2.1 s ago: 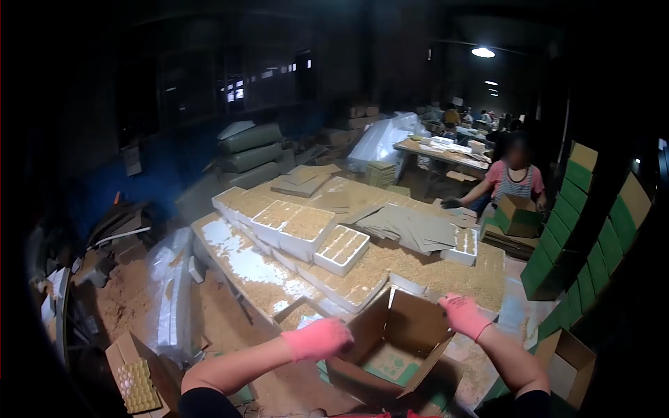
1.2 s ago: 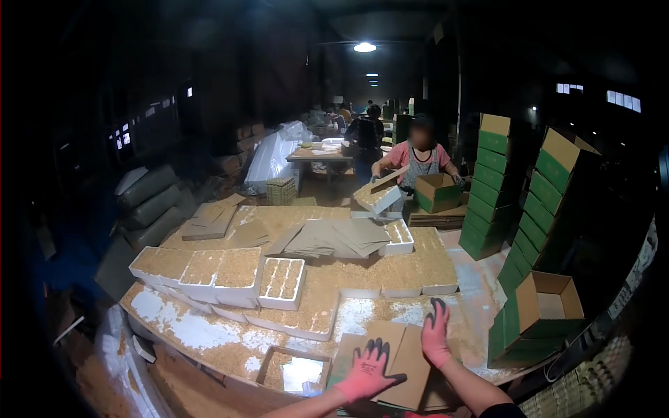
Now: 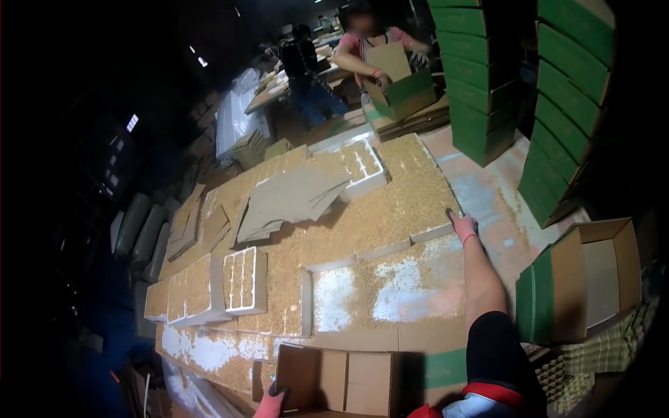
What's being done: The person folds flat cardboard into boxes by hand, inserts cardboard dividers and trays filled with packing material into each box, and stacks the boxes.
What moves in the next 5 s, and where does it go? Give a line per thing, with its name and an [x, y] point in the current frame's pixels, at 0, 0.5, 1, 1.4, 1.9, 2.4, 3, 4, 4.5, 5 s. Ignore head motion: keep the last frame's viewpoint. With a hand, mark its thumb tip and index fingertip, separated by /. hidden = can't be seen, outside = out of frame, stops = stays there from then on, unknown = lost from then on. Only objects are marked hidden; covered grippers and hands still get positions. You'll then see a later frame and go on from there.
green and brown cardboard box: [337, 381] [341, 382] [366, 373] [366, 360] [355, 357] [364, 352] [364, 352] [364, 352] [364, 352] [360, 363]
white foam tray of husks: [426, 212] [432, 237] [367, 388] [362, 362] [356, 362] [356, 362] hidden hidden hidden hidden
grey cardboard divider sheet: hidden hidden hidden hidden [290, 198] [292, 343] [353, 361] [367, 350] [367, 350] [363, 366]
small colorful printed card: hidden hidden hidden hidden hidden hidden [286, 382] [248, 379] [632, 247] [632, 247]
left hand: [288, 391]/[285, 380] [291, 388]/[292, 378] [304, 375]/[318, 371] [300, 379]/[303, 368] [300, 372]/[295, 355] [283, 379]/[286, 366] [270, 381]/[265, 380] [247, 374]/[244, 368] [287, 379]/[277, 351] [313, 370]/[338, 364]
right hand: [450, 214]/[468, 214] [481, 257]/[479, 243] [400, 367]/[405, 350] [391, 372]/[388, 358] [311, 235]/[306, 226] [305, 346]/[275, 334] [384, 391]/[356, 371] [377, 389]/[369, 376] [424, 355]/[420, 339] [398, 365]/[419, 327]

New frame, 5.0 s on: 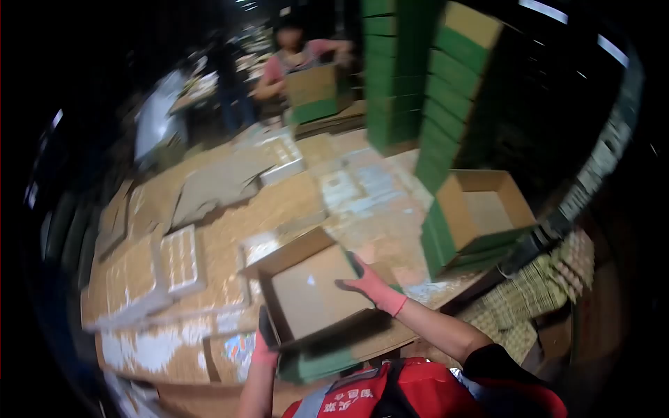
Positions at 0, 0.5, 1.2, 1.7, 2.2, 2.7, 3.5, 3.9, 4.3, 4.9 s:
green and brown cardboard box: [308, 291] [472, 187] [488, 188] stops
green and brown cardboard box: [345, 350] [345, 350] hidden hidden hidden [309, 302] [324, 315] [293, 301] [297, 316] [317, 313]
grey cardboard divider sheet: [311, 293] [401, 248] [497, 185] [497, 185] [497, 185] [497, 185] [497, 185] hidden hidden hidden
left hand: [270, 306]/[289, 301] [463, 205]/[474, 201] [376, 242]/[363, 229] unknown
right hand: [341, 281]/[349, 251] [533, 231]/[532, 225] [440, 282]/[436, 263] unknown

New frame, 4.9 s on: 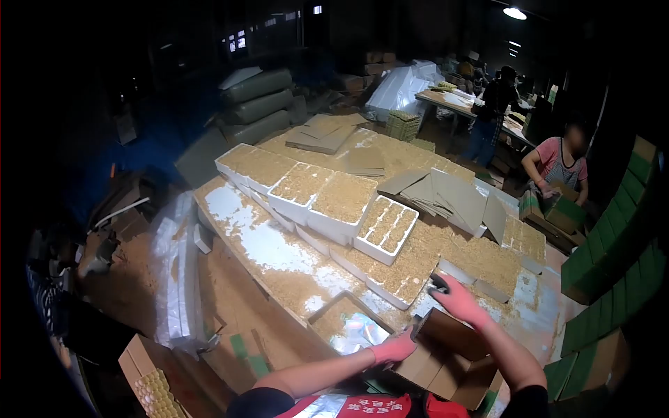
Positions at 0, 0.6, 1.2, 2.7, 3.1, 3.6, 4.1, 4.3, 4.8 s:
green and brown cardboard box: [444, 361] [464, 356] [445, 355] [471, 348] [471, 348] [471, 348] [471, 348] [471, 348] [479, 350]
white foam tray of husks: [343, 202] [354, 205] [508, 377] [490, 322] hidden hidden hidden hidden hidden
grey cardboard divider sheet: hidden hidden [480, 211] [514, 266] [485, 341] [463, 347] [477, 355] [477, 355] [485, 357]
grey cardboard divider sheet: [494, 217] [494, 217] [494, 217] [519, 234] [522, 251] stops
small colorful printed card: hidden hidden hidden hidden [385, 324] [367, 330] [431, 306] [464, 353] hidden
left hand: [412, 343]/[415, 326] [411, 343]/[411, 328] [437, 332]/[438, 330] [474, 285]/[487, 282] [435, 358]/[438, 359] [372, 333]/[359, 320] [416, 320]/[427, 305] [449, 347]/[465, 333] [448, 342]/[452, 344]
right hand: [431, 293]/[433, 278] [375, 218]/[370, 221] [550, 361]/[545, 353] [525, 346]/[533, 333] [491, 351]/[497, 332] [469, 369]/[469, 345] [495, 363]/[504, 348] [524, 355]/[529, 348] [502, 358]/[516, 344]

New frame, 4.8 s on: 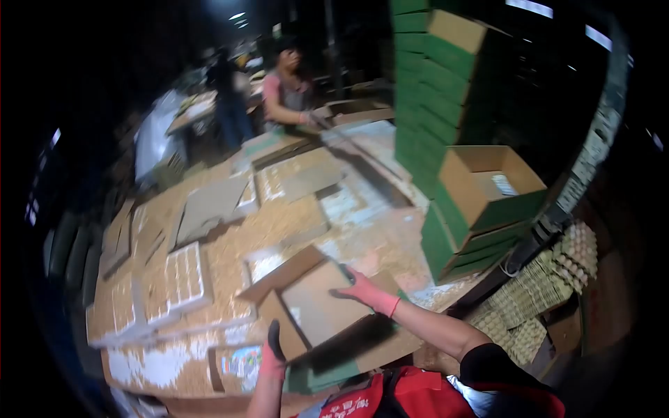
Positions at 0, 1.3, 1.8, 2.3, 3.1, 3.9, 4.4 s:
green and brown cardboard box: [308, 303] [485, 161] stops
green and brown cardboard box: [350, 350] [343, 332] [324, 321] [314, 337] [317, 320] [280, 316] [306, 321]
left hand: [278, 321]/[290, 316] [282, 335]/[259, 336] [280, 324]/[254, 307] [325, 352]/[325, 331] [316, 325]/[313, 306] [252, 332]/[244, 310] [259, 342]/[251, 329]
right hand: [336, 290]/[343, 263] [382, 305]/[398, 286] [384, 281]/[378, 263] [343, 290]/[327, 270] [336, 285]/[324, 272] [308, 317]/[309, 294] [308, 370]/[289, 364]

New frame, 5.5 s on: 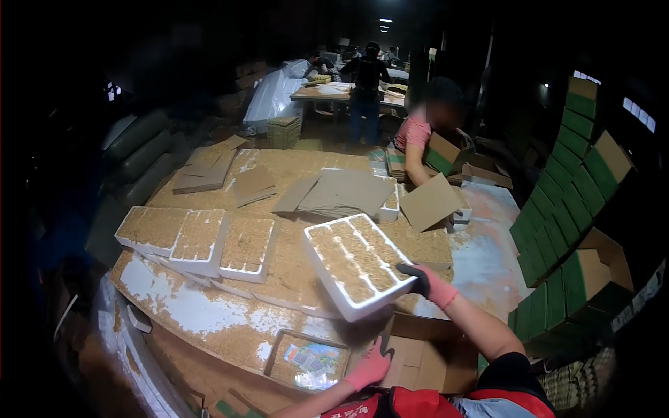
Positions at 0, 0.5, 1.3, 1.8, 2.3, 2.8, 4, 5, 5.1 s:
green and brown cardboard box: [429, 355] [427, 364] [424, 347] [424, 347] [424, 347] [424, 347] [424, 347] [614, 250] [617, 255]
white foam tray of husks: [358, 263] [451, 361] [416, 352] [416, 352] [416, 352] [416, 352] hidden hidden hidden
grey cardboard divider sheet: hidden hidden [359, 192] [389, 210] [395, 230] [476, 241] [422, 352] hidden hidden
grey cardboard divider sheet: hidden hidden hidden hidden [365, 234] [419, 272] [440, 281] stops
left hand: [388, 354]/[380, 340] [400, 344]/[399, 336] [363, 247]/[363, 228] [388, 233]/[389, 232] [371, 238]/[371, 232] [376, 268]/[378, 250] [372, 356]/[370, 339] [613, 252]/[611, 259] [621, 254]/[616, 259]
right hand: [401, 268]/[393, 269] [493, 336]/[482, 331] [414, 355]/[416, 341] [447, 337]/[450, 321] [478, 322]/[478, 306] [488, 277]/[487, 264] [479, 341]/[473, 333] [609, 305]/[613, 301] [610, 305]/[610, 304]

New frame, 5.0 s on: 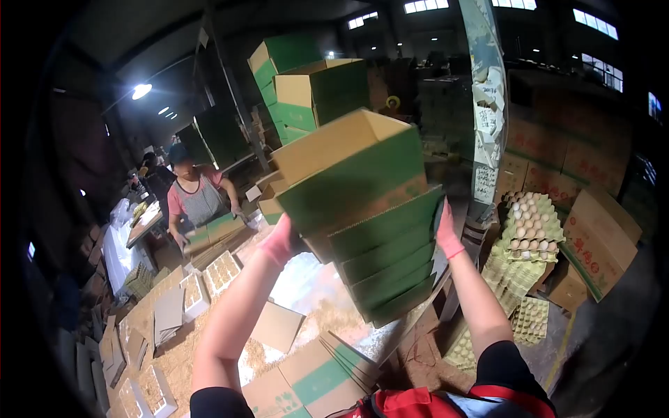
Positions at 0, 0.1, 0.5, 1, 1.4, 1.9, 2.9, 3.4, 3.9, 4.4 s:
green and brown cardboard box: [350, 172] [358, 173] [306, 200] stops
green and brown cardboard box: [303, 385] [303, 385] [303, 385] [271, 399] [250, 412] [251, 398] [260, 400] [245, 400] [244, 404] [251, 408]
left hand: [307, 199]/[323, 201] [318, 189]/[332, 192] [249, 354]/[238, 353] [236, 403]/[216, 403] [253, 406]/[233, 387] outside/[238, 417] [259, 408]/[236, 394] outside outside/[220, 415] outside
right hand: [435, 204]/[440, 192] [437, 202]/[439, 198] [325, 361]/[318, 342] [309, 363]/[306, 348] [279, 364]/[264, 352] [238, 345]/[224, 336] [251, 362]/[245, 345] [244, 416]/[232, 409] [200, 372]/[201, 370] [213, 386]/[225, 381]

